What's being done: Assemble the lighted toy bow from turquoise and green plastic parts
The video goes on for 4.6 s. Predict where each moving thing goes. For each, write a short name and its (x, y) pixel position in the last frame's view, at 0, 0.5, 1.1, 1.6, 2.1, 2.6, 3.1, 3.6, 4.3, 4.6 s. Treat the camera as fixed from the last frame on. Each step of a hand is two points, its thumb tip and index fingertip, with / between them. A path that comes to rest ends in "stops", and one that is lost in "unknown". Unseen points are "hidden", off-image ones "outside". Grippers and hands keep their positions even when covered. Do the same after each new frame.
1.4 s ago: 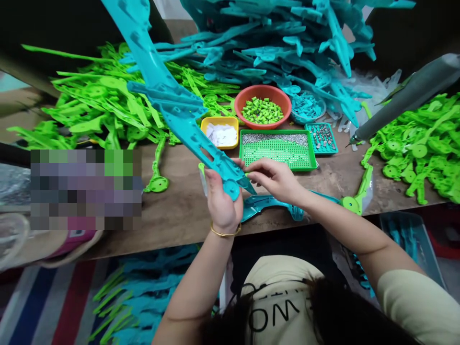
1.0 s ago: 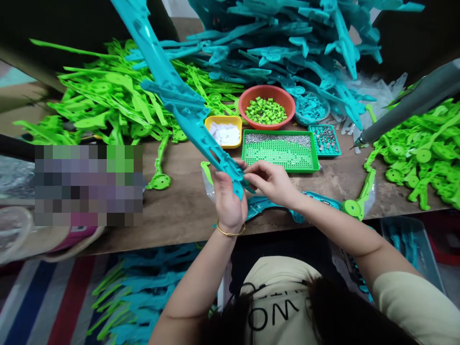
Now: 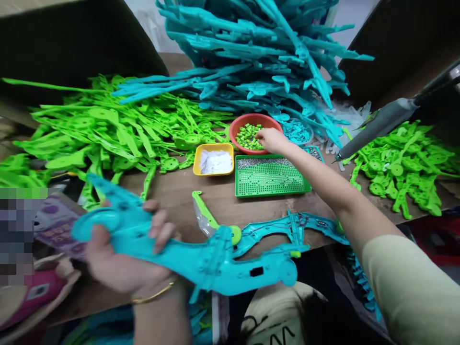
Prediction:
turquoise bow cover shell: (205, 262) (252, 257) (263, 263) (233, 276) (210, 173) (285, 156) (290, 168) stops
small green clip: (295, 254) (313, 289) (319, 306) (316, 324) hidden hidden hidden hidden hidden hidden
small green clip: hidden (239, 141) (223, 182) (190, 195) hidden hidden hidden hidden hidden hidden
left hand: (76, 228)/(103, 211) (195, 189)/(210, 184) (195, 193)/(234, 191) (167, 206)/(205, 199) (222, 226)/(225, 212) (245, 237)/(239, 226) (245, 236)/(241, 226) (243, 239)/(242, 229) (247, 238)/(248, 231) (251, 234)/(251, 234)
right hand: (259, 146)/(254, 146) (241, 144)/(239, 139) (223, 185)/(224, 180) (250, 213)/(246, 198) (321, 238)/(306, 213) (307, 182)/(312, 161) (250, 232)/(248, 231) (249, 233)/(245, 232) (264, 227)/(259, 221) (260, 226)/(256, 225)

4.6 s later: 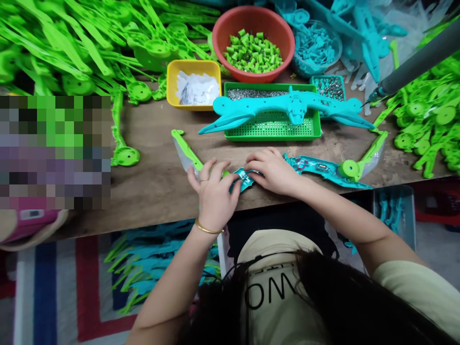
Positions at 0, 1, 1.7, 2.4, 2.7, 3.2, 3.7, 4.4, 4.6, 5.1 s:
turquoise bow cover shell: (293, 105) (293, 105) (293, 105) (293, 104) (294, 81) (307, 130) (290, 162) (290, 168) (290, 165) (290, 163)
turquoise bow base shell with wiring: (291, 166) (296, 167) (298, 164) (291, 169) (291, 169) (291, 169) (291, 169) (289, 176) (290, 174) (290, 171)
green bow limb with clear blade: (188, 155) (194, 160) (194, 160) (189, 158) (194, 154) (208, 161) (202, 162) (202, 162) (202, 162) (210, 146)
left hand: (239, 180)/(240, 180) (254, 177)/(254, 173) (257, 180)/(257, 172) (229, 185)/(217, 167) (230, 181)/(222, 169) (228, 187)/(209, 164) (201, 199)/(200, 197) (203, 194)/(207, 199) (202, 179)/(196, 169) (217, 170)/(213, 155)
right hand: (249, 173)/(246, 172) (268, 168)/(266, 170) (263, 167)/(262, 169) (322, 122)/(326, 94) (329, 118)/(331, 90) (350, 156)/(347, 133) (334, 174)/(328, 151) (333, 180)/(326, 157) (334, 180)/(326, 156) (336, 177)/(326, 154)

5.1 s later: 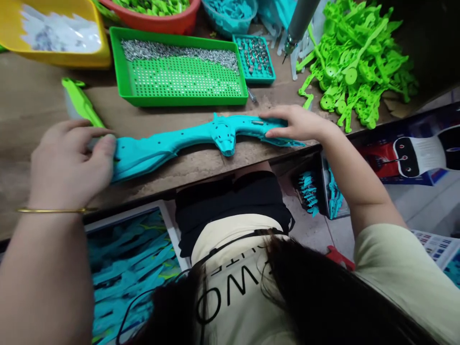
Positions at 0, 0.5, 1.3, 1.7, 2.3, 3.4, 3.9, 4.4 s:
turquoise bow cover shell: (221, 131) (220, 131) (216, 132) (218, 134) (225, 124) (245, 113) stops
turquoise bow base shell with wiring: (224, 141) (225, 141) (220, 141) (218, 143) (219, 134) (238, 121) (235, 121) (231, 126)
green bow limb with clear blade: (85, 107) (87, 110) (82, 112) (100, 120) (168, 86) (221, 75) (214, 72) (215, 75)
green bow limb with clear blade: (308, 102) (308, 102) (308, 102) (308, 102) (296, 110) (292, 92) (293, 93) (301, 94)
left hand: (112, 143)/(112, 130) (113, 145)/(110, 129) (105, 144)/(102, 130) (164, 118)/(150, 101) (280, 125)/(265, 131) (283, 129)/(263, 137) (285, 128)/(264, 135) (290, 123)/(275, 121)
right hand: (266, 137)/(256, 117) (264, 137)/(257, 117) (262, 137)/(254, 118) (271, 132)/(263, 115) (295, 116)/(296, 106) (293, 136)/(298, 151) (296, 148)/(289, 146) (310, 138)/(297, 144)

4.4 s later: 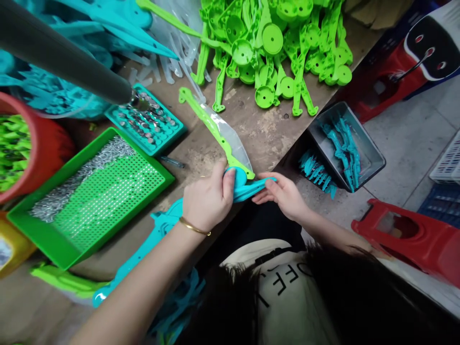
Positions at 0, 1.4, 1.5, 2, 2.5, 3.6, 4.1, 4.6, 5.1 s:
turquoise bow cover shell: (167, 226) (186, 214) (182, 217) (187, 214) (160, 216) (157, 216) (194, 237) (175, 241) (166, 240)
turquoise bow base shell with wiring: (170, 234) (184, 230) (178, 234) (181, 237) (144, 253) (148, 254) (184, 268) (158, 272) (151, 263)
green bow limb with clear blade: (66, 282) (52, 314) (47, 311) (61, 321) outside (28, 337) outside outside (44, 333)
green bow limb with clear blade: (219, 134) (228, 118) (230, 116) (230, 105) (146, 126) (50, 207) (159, 183) (193, 175) (135, 138)
left hand: (233, 172)/(223, 163) (196, 169)/(195, 169) (175, 187)/(177, 185) (172, 208)/(178, 208) (146, 244)/(163, 249) (184, 264)/(183, 251) (171, 293)/(165, 281) (110, 279)/(126, 280) (116, 271)/(128, 273)
right hand: (263, 182)/(259, 183) (247, 171)/(249, 169) (250, 168)/(253, 167) (200, 206)/(218, 206) (165, 243)/(193, 229) (180, 318)/(198, 293) (182, 215)/(207, 198) (175, 205)/(202, 195) (54, 94)/(53, 95)

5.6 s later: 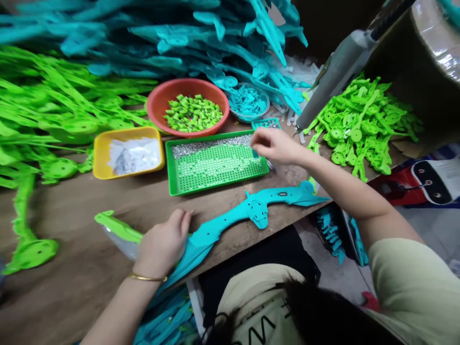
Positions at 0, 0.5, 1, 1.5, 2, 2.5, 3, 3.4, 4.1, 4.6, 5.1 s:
turquoise bow cover shell: (254, 207) (257, 208) (260, 209) (260, 209) (272, 204) (271, 205) (252, 208) stops
turquoise bow base shell with wiring: (256, 215) (259, 215) (263, 215) (263, 216) (276, 211) (273, 213) (261, 226) hidden hidden hidden hidden
green bow limb with clear blade: (120, 232) (125, 228) (126, 229) (123, 231) (147, 220) (152, 217) (187, 231) (187, 222) (188, 225) (185, 227) (169, 214)
green bow limb with clear blade: (315, 171) (318, 158) (319, 159) (321, 163) (330, 166) (326, 171) (318, 162) stops
small turquoise switch piece: (254, 151) (275, 190) hidden hidden hidden hidden hidden hidden hidden hidden hidden
grey electric screwdriver: (335, 77) (335, 77) (335, 77) (335, 77) (335, 77) (335, 77) (212, 104) (173, 121) (111, 136) (90, 157) (167, 124)
left hand: (188, 215)/(183, 225) (187, 211)/(181, 225) (185, 214)/(176, 229) (187, 216)/(176, 229) (202, 204)/(197, 215) (210, 201)/(208, 209) (171, 207)/(159, 201) (161, 200)/(157, 197) (164, 204)/(164, 199) (161, 205)/(161, 201) (160, 211)/(154, 201)
right hand: (256, 147)/(252, 149) (280, 194)/(279, 197) (280, 195)/(271, 194) (276, 196)/(267, 191) (273, 192)/(269, 187) (310, 138)/(317, 122) (184, 123)/(188, 115) (141, 136)/(150, 130) (82, 161)/(102, 159) (61, 185)/(92, 180) (136, 144)/(148, 136)

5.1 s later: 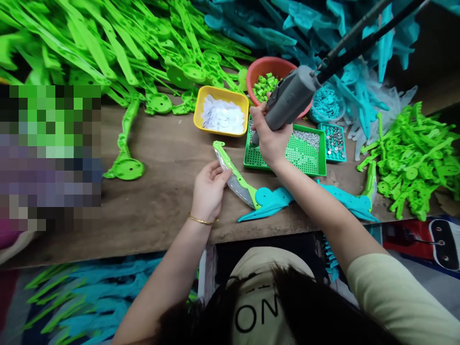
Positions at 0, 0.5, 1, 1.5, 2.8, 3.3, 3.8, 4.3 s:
green bow limb with clear blade: (236, 176) (233, 170) (232, 169) (227, 169) stops
grey electric screwdriver: (287, 102) (296, 122) (276, 143) (299, 99) hidden (295, 125) (317, 167) (300, 191)
left hand: (235, 171)/(224, 160) (251, 182)/(230, 166) (251, 184)/(232, 166) (253, 192)/(232, 175) (255, 192)/(232, 178) (254, 192)/(231, 179) (249, 191)/(232, 177) (247, 191)/(231, 178)
right hand: (249, 108)/(250, 104) (251, 133)/(249, 133) (229, 165)/(240, 161) (258, 104)/(258, 106) unknown

